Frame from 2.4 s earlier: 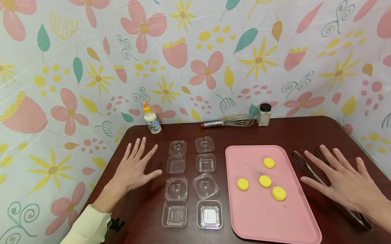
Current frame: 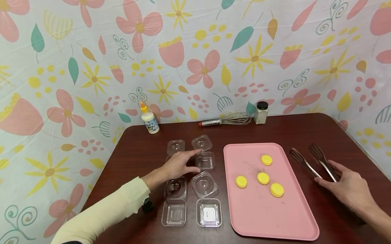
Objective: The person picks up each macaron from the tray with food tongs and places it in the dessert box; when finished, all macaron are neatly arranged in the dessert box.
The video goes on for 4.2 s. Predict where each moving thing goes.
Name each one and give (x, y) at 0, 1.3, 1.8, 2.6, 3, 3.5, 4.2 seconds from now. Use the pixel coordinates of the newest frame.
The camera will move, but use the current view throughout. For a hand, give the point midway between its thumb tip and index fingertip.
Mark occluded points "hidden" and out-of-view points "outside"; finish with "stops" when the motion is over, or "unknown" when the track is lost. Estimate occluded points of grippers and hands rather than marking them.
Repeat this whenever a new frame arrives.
metal food tongs: (331, 184) (317, 166) (303, 167) (301, 166) (301, 166) (301, 166) (289, 159)
yellow macaron: (266, 160) (266, 160) (266, 160) (266, 160) (266, 160) (266, 159) (256, 154)
right hand: (331, 168) (315, 161) (304, 166) (301, 167) (301, 167) (302, 166) (290, 160)

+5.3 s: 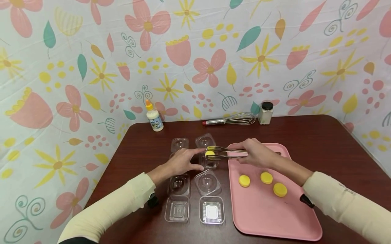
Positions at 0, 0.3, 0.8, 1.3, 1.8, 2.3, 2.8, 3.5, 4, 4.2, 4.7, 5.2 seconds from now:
metal food tongs: (241, 154) (239, 156) (236, 157) (240, 156) (248, 158) (266, 164) (279, 174) (284, 180) (285, 180) (285, 180) (284, 175) (271, 162)
yellow macaron: (244, 181) (244, 181) (244, 181) (244, 181) (244, 181) (244, 181) (244, 181) (244, 181) (244, 181) (244, 180) (243, 176) (230, 163)
left hand: (211, 159) (211, 159) (211, 159) (212, 159) (212, 158) (200, 152) (187, 154) (180, 159) (181, 160) unknown
right hand: (239, 154) (236, 157) (233, 158) (237, 157) (244, 158) (261, 165) (274, 175) (276, 183) (277, 183) (277, 183) (276, 178) (262, 166)

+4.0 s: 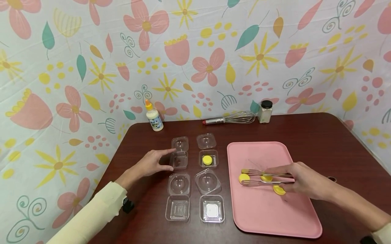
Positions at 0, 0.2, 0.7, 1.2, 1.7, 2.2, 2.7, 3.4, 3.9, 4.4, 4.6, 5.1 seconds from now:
metal food tongs: (285, 178) (284, 178) (284, 173) (270, 161) (240, 149) (213, 151) (206, 153) (206, 154) (224, 151) (259, 152) (271, 158) (299, 167)
yellow macaron: (244, 179) (244, 179) (243, 174) (229, 162) (205, 153) (183, 157) (179, 158) (180, 162) stops
right hand: (277, 181) (277, 181) (276, 176) (262, 164) (236, 150) (211, 152) (205, 154) (205, 154) (222, 152) (253, 153) (264, 158) (292, 170)

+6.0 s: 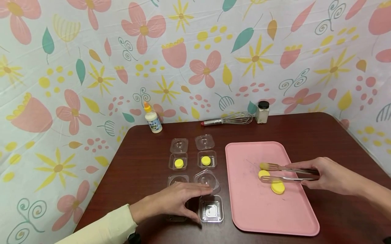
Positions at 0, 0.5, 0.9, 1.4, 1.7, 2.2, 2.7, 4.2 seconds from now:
metal food tongs: (305, 174) (305, 174) (305, 174) (305, 173) (304, 173) (304, 171) (295, 171) (286, 193)
yellow macaron: (264, 176) (264, 176) (264, 176) (263, 175) (263, 175) (262, 174) (253, 177) (246, 200)
right hand: (300, 177) (299, 177) (298, 176) (297, 176) (296, 176) (295, 174) (288, 173) (281, 197)

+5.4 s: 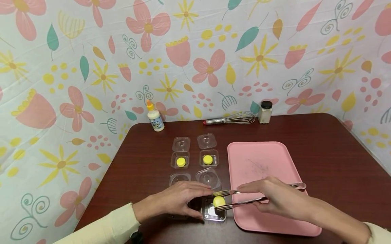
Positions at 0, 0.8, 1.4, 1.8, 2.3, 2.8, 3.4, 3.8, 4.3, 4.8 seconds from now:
metal food tongs: (260, 195) (250, 196) (261, 192) (288, 186) (315, 186) (327, 188) (329, 189) (329, 190) (327, 189) (322, 186)
yellow macaron: (219, 203) (212, 206) stops
right hand: (253, 197) (244, 200) (256, 196) (279, 189) (304, 187) (317, 188) (320, 189) (319, 189) (317, 189) (310, 186)

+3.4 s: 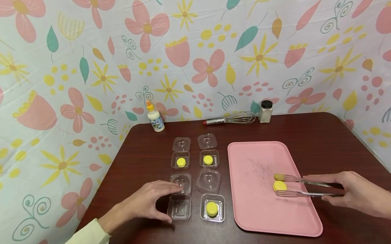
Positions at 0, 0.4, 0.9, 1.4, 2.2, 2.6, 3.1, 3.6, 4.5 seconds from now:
metal food tongs: (330, 189) (329, 189) (328, 189) (322, 186) (256, 181) (233, 189) (216, 196) (210, 197) (240, 183)
yellow macaron: (280, 187) (280, 187) (279, 188) (273, 185) (215, 187) (197, 198) (183, 205) (179, 205) (182, 207)
right hand: (320, 189) (319, 189) (318, 188) (311, 186) (248, 185) (229, 190) (212, 198) (207, 199) (235, 183)

